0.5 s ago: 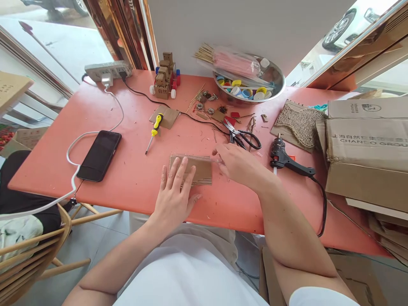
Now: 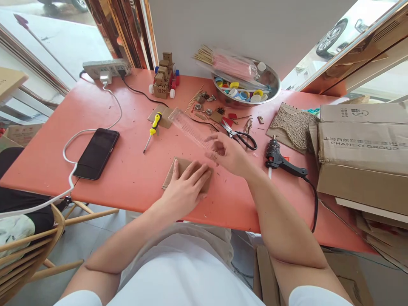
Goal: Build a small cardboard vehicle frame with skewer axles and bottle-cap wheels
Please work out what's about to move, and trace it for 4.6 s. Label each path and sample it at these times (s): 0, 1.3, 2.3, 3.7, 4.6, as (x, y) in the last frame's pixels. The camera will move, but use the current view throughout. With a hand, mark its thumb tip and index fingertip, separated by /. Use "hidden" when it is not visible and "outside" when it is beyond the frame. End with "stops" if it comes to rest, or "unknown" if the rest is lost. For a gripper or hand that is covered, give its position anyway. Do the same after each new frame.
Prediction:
clear plastic ruler: (194, 134) (188, 161) stops
rectangular cardboard piece: (187, 178) (156, 178) stops
left hand: (200, 188)/(209, 170) (160, 191)/(167, 186) (168, 186)/(170, 164) stops
right hand: (198, 150)/(203, 144) (199, 163)/(188, 154) (199, 159)/(188, 156) (201, 159)/(188, 156) (202, 158)/(187, 156)

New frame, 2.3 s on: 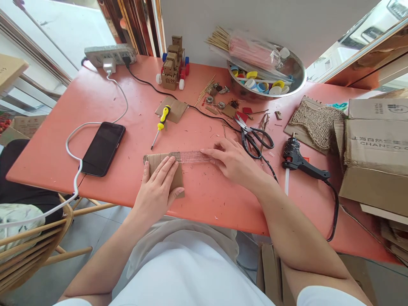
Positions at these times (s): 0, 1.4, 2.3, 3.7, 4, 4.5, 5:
clear plastic ruler: (198, 157) (198, 156) (197, 156) (206, 155) stops
black pen: hidden hidden hidden (247, 154) (247, 146) (251, 144) (263, 157)
right hand: (209, 157)/(196, 153) (211, 157)/(196, 153) (212, 156)/(195, 153) (201, 162)/(190, 159) (255, 156)/(244, 149) (250, 160)/(251, 149) (268, 164)/(267, 159)

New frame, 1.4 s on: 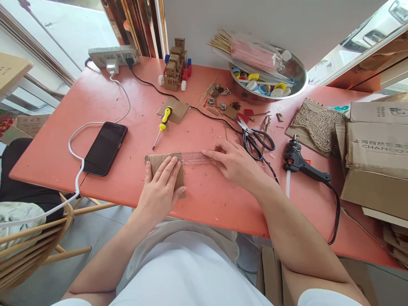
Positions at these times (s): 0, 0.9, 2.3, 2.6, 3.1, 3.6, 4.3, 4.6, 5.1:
clear plastic ruler: (199, 157) (198, 157) (207, 156) stops
black pen: hidden hidden (248, 156) (248, 147) (253, 146) (264, 159) (246, 167) (234, 163) (186, 134)
right hand: (212, 158)/(197, 154) (213, 157)/(196, 154) (202, 163)/(191, 160) (256, 158)/(245, 151) (251, 162)/(252, 150) (269, 166)/(268, 161) (241, 152)/(236, 161) (210, 165)/(221, 171) (151, 134)/(174, 145)

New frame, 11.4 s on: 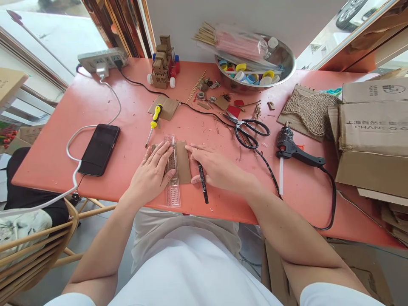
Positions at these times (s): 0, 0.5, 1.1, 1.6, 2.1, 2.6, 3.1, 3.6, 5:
clear plastic ruler: (171, 171) (172, 171) (174, 170) (175, 170) (174, 170) (174, 170) (175, 170) (161, 174) (161, 183)
rectangular cardboard piece: (171, 163) (172, 164) (174, 163) (174, 163) (174, 163) (174, 163) (174, 162) (173, 163) (186, 92)
black pen: (203, 182) (203, 182) (209, 142) (198, 139) (197, 139) (197, 165) (206, 191) (192, 166) (172, 155)
black-handled scissors: (245, 128) (245, 128) (245, 128) (245, 128) (245, 128) (245, 128) (245, 128) (245, 128) (238, 121)
left hand: (169, 167)/(172, 149) (169, 167)/(173, 149) (170, 166)/(174, 148) (172, 167)/(174, 148) (172, 167)/(175, 148) (171, 166)/(175, 148) (173, 166)/(174, 147) (156, 173)/(158, 154) (188, 102)/(177, 102)
right hand: (191, 180)/(184, 167) (191, 180)/(184, 168) (183, 140)/(187, 144) (175, 142)/(183, 142) (174, 140)/(183, 142) (176, 164)/(185, 166) (182, 183)/(189, 185) (181, 181)/(178, 156) (232, 132)/(219, 119)

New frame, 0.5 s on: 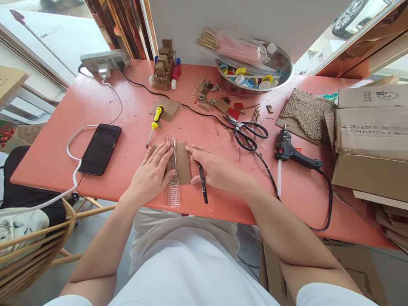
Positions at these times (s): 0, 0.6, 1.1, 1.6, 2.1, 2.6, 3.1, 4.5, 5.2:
clear plastic ruler: (171, 172) (173, 170) (175, 170) (174, 171) (174, 170) (175, 170) (161, 174) (161, 183) (161, 183)
rectangular cardboard piece: (171, 164) (174, 163) (174, 163) (174, 164) (174, 163) (174, 162) (172, 164) (187, 94) (179, 89)
black pen: (203, 183) (209, 143) (198, 140) (197, 140) (197, 166) (206, 191) (192, 167) (172, 155) (172, 155)
black-handled scissors: (244, 130) (244, 130) (244, 130) (244, 130) (244, 130) (244, 130) (244, 130) (238, 123) (248, 117)
left hand: (169, 168)/(173, 149) (170, 167)/(174, 149) (172, 167)/(175, 149) (172, 167)/(175, 149) (171, 167)/(175, 148) (173, 166)/(174, 148) (156, 173)/(158, 154) (189, 104)/(178, 103) (185, 103)/(173, 100)
right hand: (190, 180)/(184, 168) (183, 141)/(187, 145) (176, 142)/(183, 143) (175, 141)/(183, 143) (177, 164)/(185, 166) (182, 184)/(189, 185) (181, 181)/(178, 157) (231, 134)/(219, 120) (233, 120)/(239, 123)

